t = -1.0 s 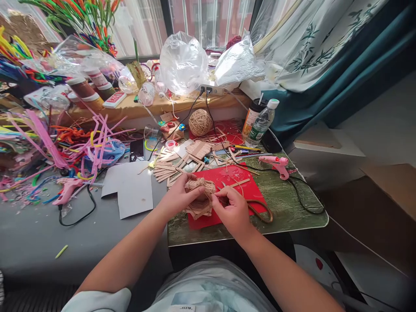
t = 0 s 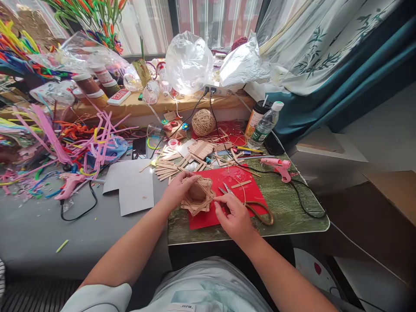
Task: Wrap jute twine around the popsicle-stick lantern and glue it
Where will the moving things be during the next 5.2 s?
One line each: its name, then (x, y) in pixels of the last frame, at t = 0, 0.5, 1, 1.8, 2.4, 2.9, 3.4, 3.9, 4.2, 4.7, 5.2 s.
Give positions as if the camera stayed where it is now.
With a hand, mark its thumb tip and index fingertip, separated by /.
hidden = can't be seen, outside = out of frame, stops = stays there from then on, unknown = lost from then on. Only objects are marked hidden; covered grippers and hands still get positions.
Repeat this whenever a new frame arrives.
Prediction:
popsicle-stick lantern: (198, 195) (197, 195) (197, 195) (196, 195) (195, 193) (194, 194) (194, 195) (190, 209) (193, 220) (202, 228) (203, 216)
jute twine strand: (214, 199) (213, 201) (213, 199) (211, 201) (212, 200) (214, 195) (212, 196) (210, 214) (212, 211) (214, 211) (214, 198)
left hand: (197, 176)/(195, 179) (196, 174)/(195, 177) (194, 174)/(196, 178) (193, 174)/(195, 177) (190, 172)/(193, 176) (188, 172)/(198, 177) (189, 172)/(199, 178) (190, 181)/(203, 186) (197, 195)/(206, 195) (207, 231)/(212, 208) (211, 218)/(210, 194)
right hand: (218, 205)/(213, 204) (216, 206)/(214, 208) (217, 205)/(215, 205) (215, 205)/(213, 206) (216, 203)/(214, 205) (217, 197)/(215, 200) (213, 198)/(213, 202) (211, 215)/(217, 217) (212, 218)/(215, 216) (215, 217)/(219, 218) (218, 201)/(216, 204)

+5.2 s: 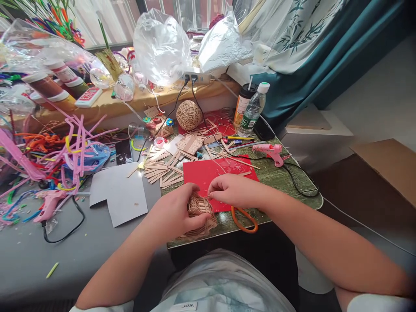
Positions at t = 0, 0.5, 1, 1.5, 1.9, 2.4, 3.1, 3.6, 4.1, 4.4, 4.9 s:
popsicle-stick lantern: (198, 217) (197, 212) (194, 210) (187, 208) (186, 207) (189, 205) (189, 205) (190, 203) (189, 205) (188, 206) (186, 206)
jute twine strand: (208, 196) (206, 201) (209, 207) (199, 208) (194, 204) (195, 210) (192, 210) (192, 211) (195, 211) (196, 209) (199, 198)
left hand: (207, 217)/(203, 193) (205, 209)/(206, 190) (200, 204)/(203, 194) (193, 191)/(195, 187) (192, 190)/(193, 187) (193, 199)/(197, 190) (194, 202)/(195, 191) (192, 201)/(193, 189) (192, 198)/(194, 187) (192, 193)/(194, 186) (191, 189)/(193, 186)
right hand: (212, 198)/(211, 202) (212, 204)/(209, 212) (215, 212)/(218, 223) (210, 220)/(196, 213) (207, 219)/(191, 207) (210, 225)/(191, 215) (209, 229)/(186, 216) (209, 229)/(185, 218) (211, 228)/(191, 218) (210, 225)/(193, 211) (209, 219)/(197, 199)

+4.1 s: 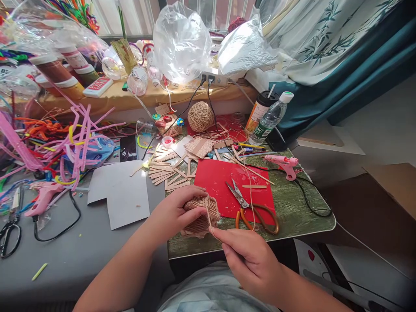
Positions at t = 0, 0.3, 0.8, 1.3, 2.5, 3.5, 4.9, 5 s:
popsicle-stick lantern: (200, 216) (199, 217) (196, 216) (194, 217) (195, 215) (194, 214) (193, 205) (193, 203)
jute twine strand: (210, 226) (209, 222) (211, 209) (206, 201) (203, 198) (204, 204) (209, 209) (210, 206)
left hand: (204, 209)/(206, 196) (204, 203)/(206, 195) (204, 198)/(204, 194) (202, 199)/(204, 194) (201, 195)/(203, 190) (200, 194)/(200, 191) (196, 183)/(195, 185) (197, 182)/(195, 185)
right hand: (227, 248)/(207, 236) (224, 243)/(206, 226) (221, 234)/(210, 211) (217, 229)/(203, 201) (217, 224)/(200, 199) (217, 226)/(200, 198) (215, 221)/(210, 212) (215, 218)/(211, 210)

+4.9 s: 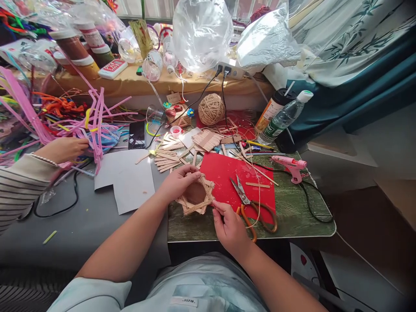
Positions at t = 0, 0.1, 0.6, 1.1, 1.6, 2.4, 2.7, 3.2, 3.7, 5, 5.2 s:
popsicle-stick lantern: (196, 194) (196, 193) (199, 194) (204, 194) (205, 193) (205, 189) (204, 190) (206, 196) (205, 201) (213, 233) (217, 228)
jute twine strand: (211, 200) (213, 197) (210, 189) (212, 188) (212, 189) (219, 196) (221, 197) (224, 200) (228, 201) (224, 207) (223, 203)
left hand: (202, 173)/(200, 175) (202, 173)/(200, 176) (205, 173)/(204, 173) (209, 204)/(214, 179) (211, 211)/(215, 178) (208, 205)/(206, 171) (211, 203)/(202, 169) (209, 207)/(205, 175) (199, 209)/(206, 183) (195, 247)/(227, 219) (202, 236)/(230, 225)
right hand: (215, 212)/(212, 203) (216, 209)/(213, 201) (216, 208)/(210, 190) (217, 208)/(211, 188) (218, 207)/(212, 189) (222, 206)/(219, 192) (227, 204)/(221, 200) (228, 206)/(223, 203) (233, 206)/(228, 205) (227, 211)/(229, 211) (225, 205)/(226, 206)

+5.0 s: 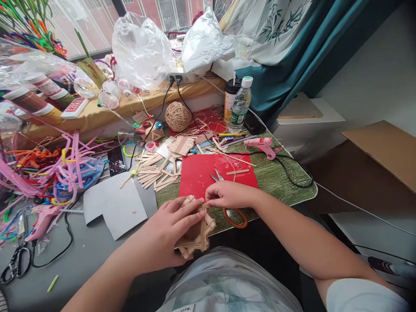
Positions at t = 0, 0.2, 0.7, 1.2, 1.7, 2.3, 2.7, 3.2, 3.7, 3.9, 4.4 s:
popsicle-stick lantern: (195, 231) (199, 225) (198, 216) (197, 213) (197, 217) (198, 221) (197, 215) (196, 214) (193, 208) (192, 208) (188, 206)
jute twine strand: (205, 204) (204, 200) (207, 198) (208, 194) (206, 199) (207, 202) (210, 194) (204, 196) (200, 197) (201, 197) (199, 205)
left hand: (183, 249)/(203, 214) (188, 237)/(209, 219) (190, 229)/(207, 223) (191, 225)/(207, 221) (187, 229)/(202, 231) (188, 232)/(199, 237) (190, 227)/(204, 224) (189, 227)/(204, 222) (188, 221)/(201, 204) (186, 220)/(199, 200) (184, 223)/(192, 195)
right hand: (208, 206)/(211, 206) (206, 201)/(208, 202) (207, 198)/(209, 199) (210, 195)/(211, 195) (208, 202)/(205, 203) (210, 203)/(208, 206) (213, 195)/(206, 197) (211, 194)/(204, 199) (210, 200)/(202, 204) (211, 199)/(203, 204) (206, 212)/(198, 214)

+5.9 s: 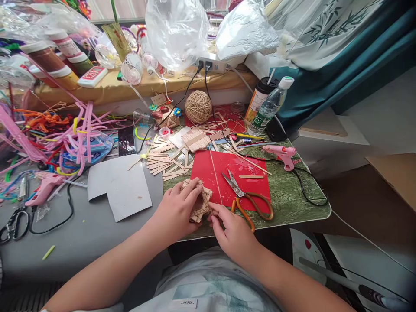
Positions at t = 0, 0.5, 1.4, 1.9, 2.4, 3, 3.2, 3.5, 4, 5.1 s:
jute twine strand: (209, 207) (206, 203) (205, 202) (209, 204) (212, 210) (211, 207) (210, 206) (210, 206) (214, 207) (219, 206)
left hand: (196, 218)/(202, 187) (196, 218)/(203, 187) (194, 218)/(206, 187) (195, 218)/(206, 187) (198, 218)/(206, 187) (198, 209)/(200, 176) (197, 208)/(198, 176) (200, 211)/(198, 175) (202, 218)/(193, 175) (178, 226)/(186, 178)
right hand: (214, 218)/(206, 206) (210, 223)/(203, 204) (209, 223)/(204, 201) (212, 226)/(209, 203) (218, 230)/(212, 211) (223, 224)/(212, 210) (222, 224)/(211, 210) (219, 224)/(210, 210) (227, 218)/(215, 210) (235, 208)/(227, 206)

